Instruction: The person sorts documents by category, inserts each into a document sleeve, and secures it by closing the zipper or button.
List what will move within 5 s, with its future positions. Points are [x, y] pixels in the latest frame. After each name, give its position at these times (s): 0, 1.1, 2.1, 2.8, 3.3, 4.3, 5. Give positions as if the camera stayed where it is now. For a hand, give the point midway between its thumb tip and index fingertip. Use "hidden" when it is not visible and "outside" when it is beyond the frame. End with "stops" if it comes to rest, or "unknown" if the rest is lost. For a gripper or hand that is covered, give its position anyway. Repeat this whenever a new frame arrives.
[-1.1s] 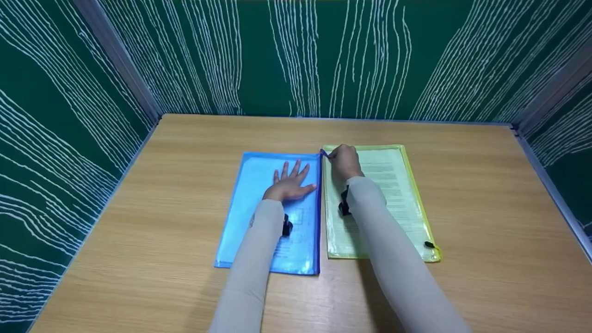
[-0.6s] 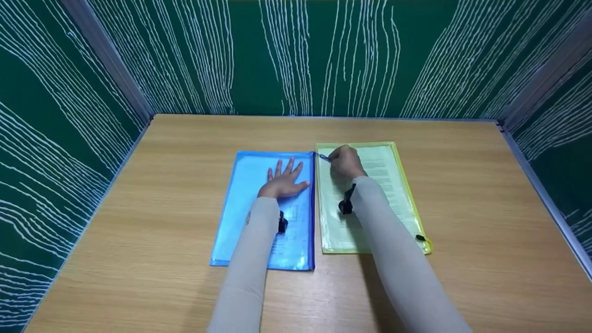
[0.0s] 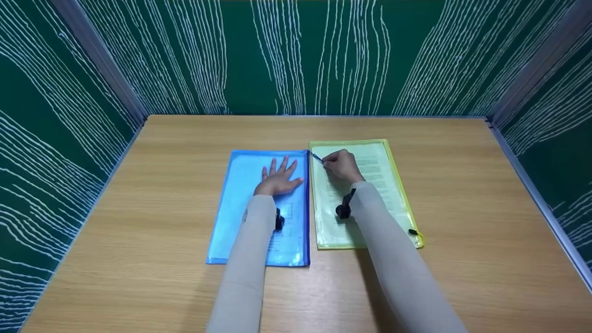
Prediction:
right hand: [335, 161] [336, 170] [336, 178] [336, 186] [337, 191] [342, 207] [346, 221]

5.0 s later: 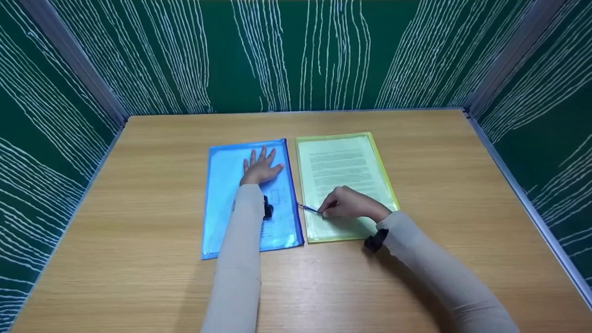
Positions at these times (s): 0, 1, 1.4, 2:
right hand: [334, 213] [346, 235] [350, 244] [348, 247]

